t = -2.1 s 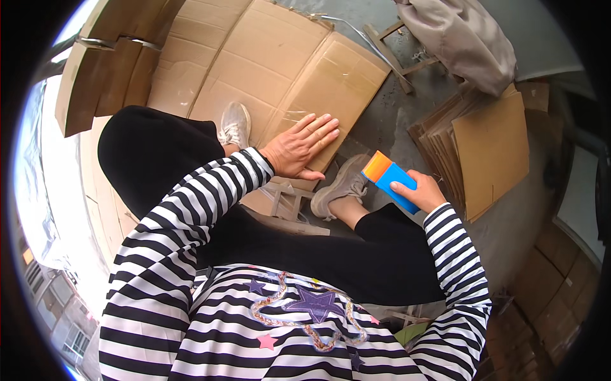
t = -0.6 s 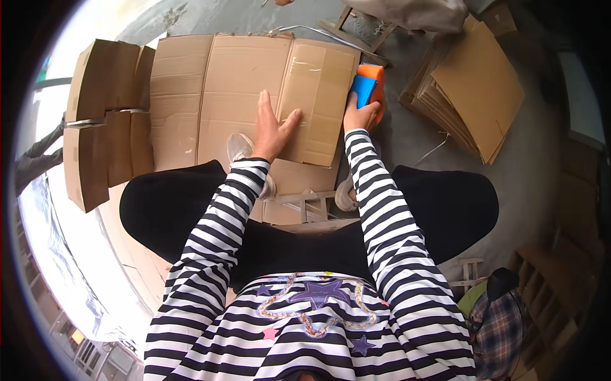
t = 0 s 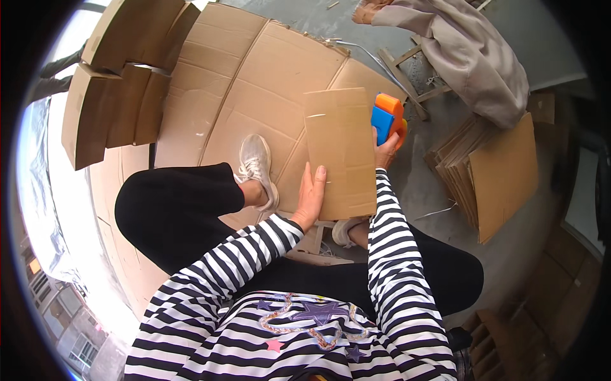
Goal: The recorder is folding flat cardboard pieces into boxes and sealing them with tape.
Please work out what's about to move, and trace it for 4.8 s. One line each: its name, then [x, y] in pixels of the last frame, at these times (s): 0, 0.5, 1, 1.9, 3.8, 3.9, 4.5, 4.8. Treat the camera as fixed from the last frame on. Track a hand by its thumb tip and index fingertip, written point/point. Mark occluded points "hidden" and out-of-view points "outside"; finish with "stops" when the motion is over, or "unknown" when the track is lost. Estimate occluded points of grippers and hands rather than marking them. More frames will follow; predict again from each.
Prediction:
blue and orange tape dispenser: [388, 118] [383, 111] [371, 181] [365, 178] [354, 164] stops
small brown cardboard box: [340, 152] [349, 163] [339, 173] [339, 173] [326, 163] [327, 162] [335, 171] [335, 173]
left hand: [322, 169]/[307, 164] [353, 193]/[355, 200] [326, 147]/[335, 145] [288, 83]/[287, 91] [326, 117]/[327, 122] [326, 116]/[324, 122] [332, 117]/[316, 134] [331, 116]/[316, 134]
right hand: [372, 127]/[391, 133] [388, 142]/[403, 113] [376, 215]/[390, 181] [370, 177]/[376, 184] [348, 155]/[365, 174] [347, 154]/[364, 173] [343, 141]/[352, 170] [349, 148]/[355, 172]

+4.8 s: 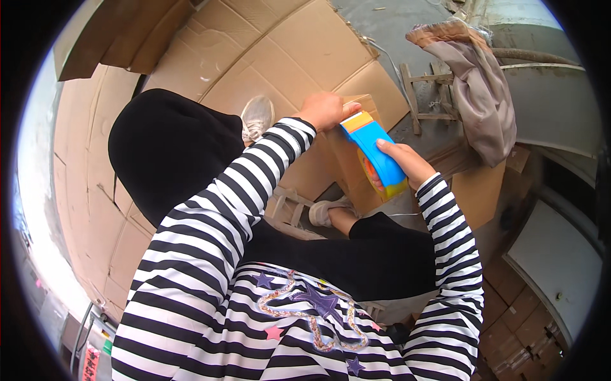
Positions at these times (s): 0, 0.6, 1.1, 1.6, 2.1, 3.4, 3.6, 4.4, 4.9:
blue and orange tape dispenser: [373, 154] [391, 197] [390, 196] [411, 183] [418, 192] [421, 203] [418, 207] [413, 195] [464, 215]
small brown cardboard box: [351, 157] [361, 152] [362, 156] [369, 144] [372, 144] [380, 150] [380, 150] [379, 150] [373, 143]
left hand: [360, 106]/[335, 117] [357, 106]/[334, 112] [380, 150]/[389, 122] [370, 132]/[378, 107] [372, 136]/[379, 105] [391, 160]/[402, 133] unknown
right hand: [380, 141]/[372, 161] [392, 193]/[387, 205] [384, 187]/[382, 195] [394, 170]/[395, 174] [407, 183]/[408, 187] [408, 200]/[405, 199] [409, 208]/[406, 205] [390, 181]/[394, 189] [464, 211]/[465, 225]

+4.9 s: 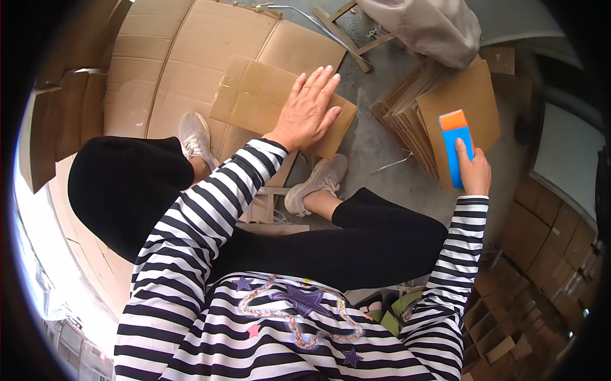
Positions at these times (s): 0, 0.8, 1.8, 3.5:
blue and orange tape dispenser: [457, 145] [464, 128] stops
left hand: [335, 107]/[335, 76] [264, 81]/[228, 62] [234, 60]/[248, 86] unknown
right hand: [455, 139]/[465, 157] [333, 94]/[356, 79] [363, 96]/[348, 87] [316, 121]/[301, 116]

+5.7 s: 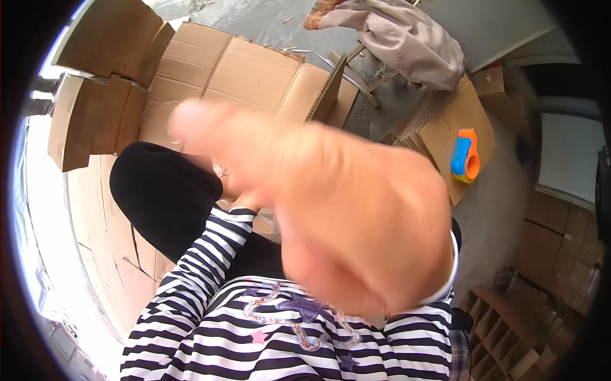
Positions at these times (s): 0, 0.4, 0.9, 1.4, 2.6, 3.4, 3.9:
small brown cardboard box: [327, 95] [305, 142] [311, 145] [297, 134] [302, 134] [295, 141] [283, 154]
left hand: [276, 153]/[271, 147] [288, 146]/[281, 135] [282, 100]/[280, 70] [236, 137]/[243, 112] [264, 146]/[268, 113] [241, 156]/[270, 128] [288, 207]/[265, 175]
right hand: [377, 167]/[376, 139] [298, 122]/[324, 114] [327, 126]/[327, 119] [342, 118]/[359, 122] [314, 158]/[351, 140] [314, 158]/[352, 137] [303, 108]/[301, 89]

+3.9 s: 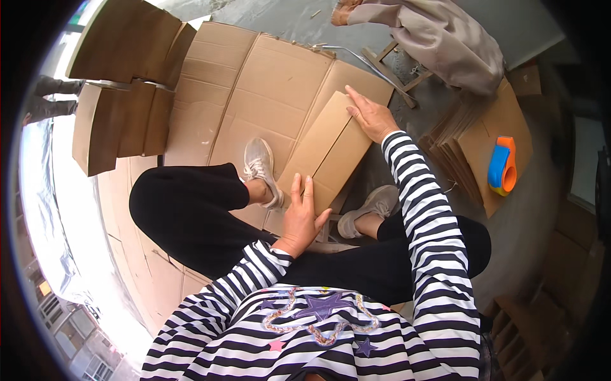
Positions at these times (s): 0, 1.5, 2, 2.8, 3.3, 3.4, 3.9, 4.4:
blue and orange tape dispenser: [502, 166] [500, 160] [502, 162] [353, 108] [362, 111] [364, 112] [372, 115] [378, 121]
small brown cardboard box: [325, 154] [337, 150] [343, 150] [333, 159] [344, 162] stops
left hand: [326, 212]/[306, 177] [351, 183]/[343, 144] [355, 185]/[347, 147] [363, 187]/[355, 150] [315, 88]/[332, 97] [322, 88]/[338, 99] [332, 90]/[338, 104] [336, 102]/[343, 110]
right hand: [351, 108]/[349, 87] [488, 140]/[497, 143] [495, 168]/[505, 174] [353, 106]/[363, 111] [357, 111]/[367, 115] [360, 112]/[369, 114] [361, 112]/[371, 112] [366, 117]/[380, 119]

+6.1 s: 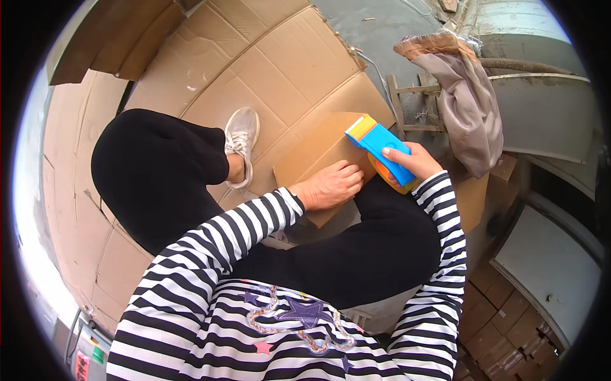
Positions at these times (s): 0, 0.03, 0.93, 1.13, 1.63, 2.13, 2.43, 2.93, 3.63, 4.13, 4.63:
blue and orange tape dispenser: [381, 151] [381, 151] [376, 152] [386, 170] [393, 184] [382, 180] [377, 182] [372, 177] [396, 146] [387, 144] [404, 216]
small brown cardboard box: [325, 164] [325, 164] [329, 167] [332, 166] [332, 164] [329, 166] [324, 166] [324, 167] [340, 168] [334, 169] [349, 184]
left hand: [348, 193]/[359, 175] [346, 197]/[362, 178] [333, 201]/[345, 196] [335, 203]/[346, 196] [339, 205]/[347, 195] [353, 195]/[368, 152] [347, 195]/[360, 154] [348, 196]/[360, 155] [358, 171]/[360, 128] [358, 168]/[345, 116] [413, 183]/[404, 187]
right hand: [383, 151]/[385, 159] [383, 151]/[384, 158] [376, 145]/[378, 162] [388, 168]/[388, 180] [398, 183]/[397, 189] [388, 183]/[383, 184] [385, 189]/[379, 182] [376, 176]/[375, 179] [388, 145]/[389, 157] [377, 147]/[378, 158] [406, 232]/[403, 221]

